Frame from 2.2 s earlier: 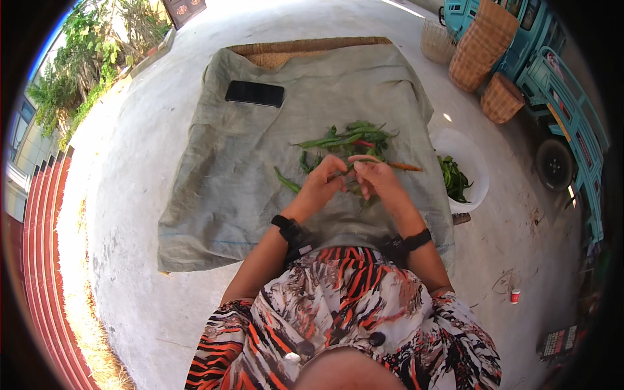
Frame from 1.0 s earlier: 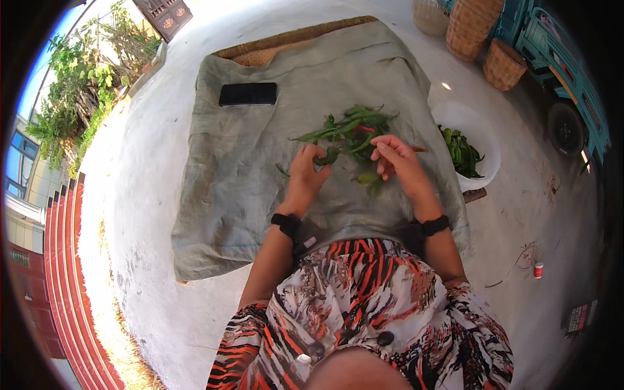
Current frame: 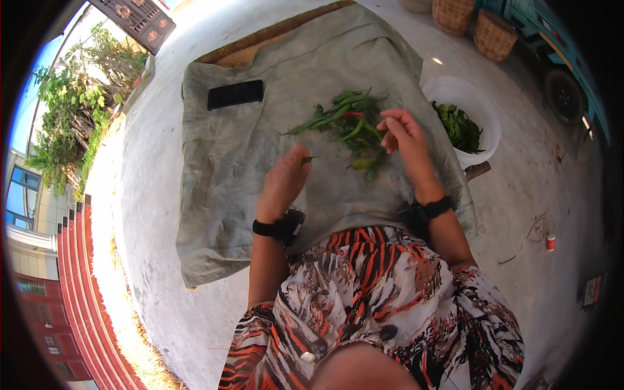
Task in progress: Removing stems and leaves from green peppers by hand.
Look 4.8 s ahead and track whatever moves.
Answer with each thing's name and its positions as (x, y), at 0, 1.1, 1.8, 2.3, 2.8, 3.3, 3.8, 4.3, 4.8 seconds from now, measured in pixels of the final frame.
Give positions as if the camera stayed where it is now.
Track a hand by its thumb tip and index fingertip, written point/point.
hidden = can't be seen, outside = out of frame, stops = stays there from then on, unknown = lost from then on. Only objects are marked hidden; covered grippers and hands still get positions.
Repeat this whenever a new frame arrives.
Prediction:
slender green pepper: (306, 160) (310, 112) (315, 99) hidden hidden hidden hidden hidden hidden
thick tapered green pepper: hidden hidden hidden (332, 143) (331, 137) (325, 130) hidden hidden hidden
small dark green pepper: hidden hidden (315, 112) (315, 112) (315, 112) (315, 112) (309, 127) (300, 136) (335, 133)
left hand: (310, 165)/(310, 160) (318, 128)/(318, 117) (306, 128)/(315, 123) (323, 152)/(325, 132) (318, 129)/(327, 127) (302, 127)/(314, 126) (313, 142)/(317, 126) (317, 138)/(312, 132) (331, 141)/(325, 129)
right hand: (395, 118)/(389, 112) (390, 119)/(381, 117) (369, 116)/(358, 130) (393, 107)/(366, 102) (351, 142)/(347, 132) (356, 136)/(346, 126) (422, 94)/(399, 82) (363, 128)/(352, 120) (351, 143)/(349, 145)

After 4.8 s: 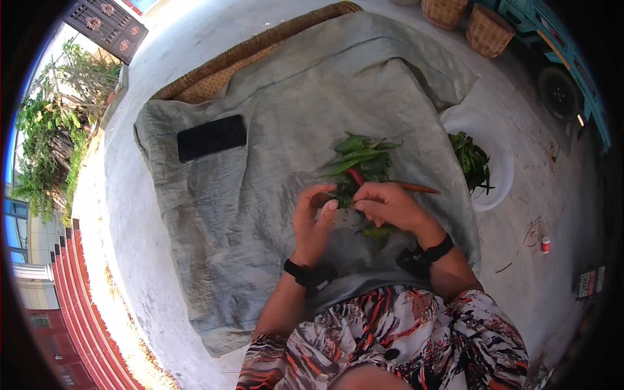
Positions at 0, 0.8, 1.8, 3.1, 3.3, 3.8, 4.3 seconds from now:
red chili pepper: (356, 175) (356, 175) (356, 175) (340, 167) (337, 178) (353, 181) (470, 138)
left hand: (337, 204)/(328, 188) (315, 194)/(316, 184) (345, 201)/(343, 182) (336, 197)/(325, 177) (336, 196)/(329, 184) (316, 190)/(327, 201) (332, 190)/(337, 197)
right hand: (360, 205)/(356, 203) (383, 180)/(375, 163) (430, 148)/(408, 136) (357, 199)/(351, 174) (355, 199)/(348, 180) (362, 190)/(359, 176) (376, 180)/(374, 159)

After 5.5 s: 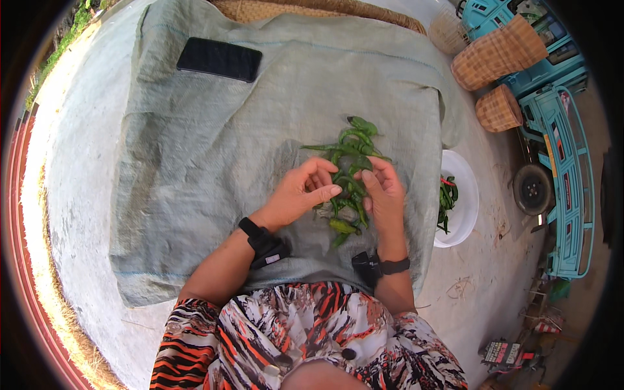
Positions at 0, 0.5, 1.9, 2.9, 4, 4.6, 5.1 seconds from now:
long light green pepper: hidden hidden (357, 190) (359, 188) (388, 167) hidden hidden
thin green pepper: hidden hidden hidden (301, 172) (309, 190) (332, 170) (347, 187)
left hand: (332, 183)/(332, 171) (336, 193)/(332, 187) (337, 188)/(334, 181) (327, 172)/(327, 161) (336, 183)/(337, 179) (330, 180)/(335, 165) (333, 197)/(336, 183)
right hand: (366, 172)/(366, 159) (364, 176)/(362, 160) (388, 211)/(392, 195) (366, 202)/(367, 190) (411, 189)/(402, 176) (381, 193)/(391, 170) (369, 185)/(365, 178)

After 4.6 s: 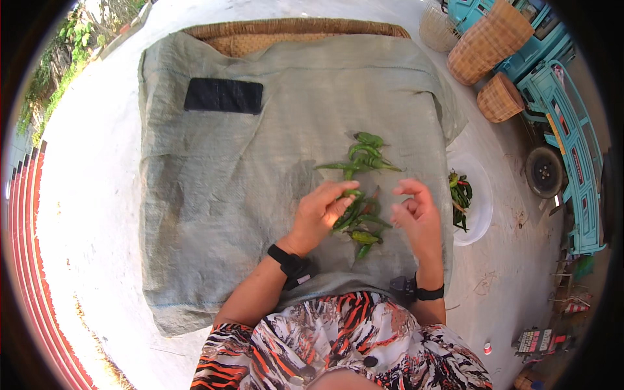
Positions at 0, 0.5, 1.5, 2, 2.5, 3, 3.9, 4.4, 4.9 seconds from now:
thin green pepper: (349, 193) (365, 207) (463, 184) hidden hidden hidden hidden hidden hidden
stubby green pepper: (369, 139) (369, 139) (369, 139) (368, 144) (356, 185) (468, 172) hidden hidden hidden
long pointed green pepper: (339, 166) (339, 166) (339, 166) (339, 166) (339, 166) (339, 166) (357, 165) (354, 175) (435, 158)
left hand: (348, 203)/(351, 188) (353, 218)/(354, 204) (344, 206)/(345, 200) (348, 209)/(348, 199) (347, 197)/(347, 198) (337, 195)/(337, 192) (337, 199)/(332, 185) (344, 206)/(341, 195) (344, 207)/(348, 202)
right hand: (397, 208)/(403, 185) (384, 202)/(380, 196) (463, 190)/(469, 180) (370, 148)/(367, 132) (367, 175)/(365, 169) (466, 177)/(477, 169) (384, 168)/(389, 155) (359, 176)/(365, 169) (443, 162)/(438, 161)

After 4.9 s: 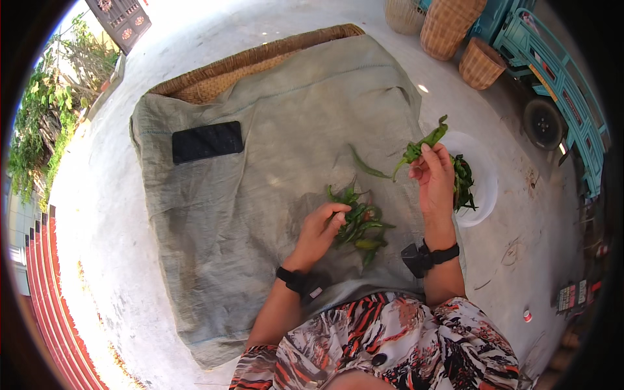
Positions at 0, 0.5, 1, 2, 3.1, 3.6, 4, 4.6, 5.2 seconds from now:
long narrow green pepper: hidden (350, 211) (367, 183) hidden hidden hidden hidden hidden hidden
curved green pepper: (334, 196) (334, 196) (334, 196) (334, 196) (340, 200) (348, 185) (350, 193) (443, 168) hidden
wrinkled dark green pepper: (345, 226) (345, 226) (345, 226) (345, 226) (345, 226) (345, 226) (345, 226) (344, 222) (355, 204)
left hand: (343, 216)/(347, 210) (335, 214)/(338, 204) (339, 209)/(338, 208) (344, 212)/(340, 207) (329, 208)/(325, 189) (339, 210)/(335, 199) (341, 212)/(338, 212) (347, 224)/(346, 207) (344, 223)/(345, 199)
right hand: (429, 149)/(425, 149) (350, 208)/(347, 197) (368, 185)/(360, 182) (365, 182)/(364, 172) (365, 198)/(361, 182) (356, 186)/(354, 186) (359, 189)/(353, 190) (433, 171)/(439, 158) (373, 192)/(371, 192)

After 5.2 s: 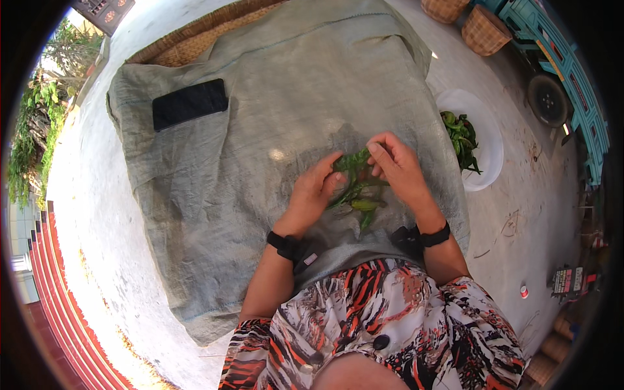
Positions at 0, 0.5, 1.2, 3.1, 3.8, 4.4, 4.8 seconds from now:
wrinkled dark green pepper: (351, 161) (476, 109) hidden hidden hidden hidden hidden
small pointed green pepper: (370, 185) (370, 185) (370, 185) (370, 185) (376, 193) (382, 199) (392, 175)
left hand: (340, 182)/(339, 156) (337, 183)/(342, 158) (334, 169)/(338, 171) (346, 183)/(340, 171) (345, 176)/(345, 171) (345, 182)/(340, 168) (348, 165)/(347, 161)
right hand: (371, 148)/(368, 148) (486, 120)/(484, 116) (352, 177)/(351, 165) (393, 159)/(392, 142) (365, 172)/(367, 159) (451, 122)/(429, 109) (452, 127)/(447, 115)

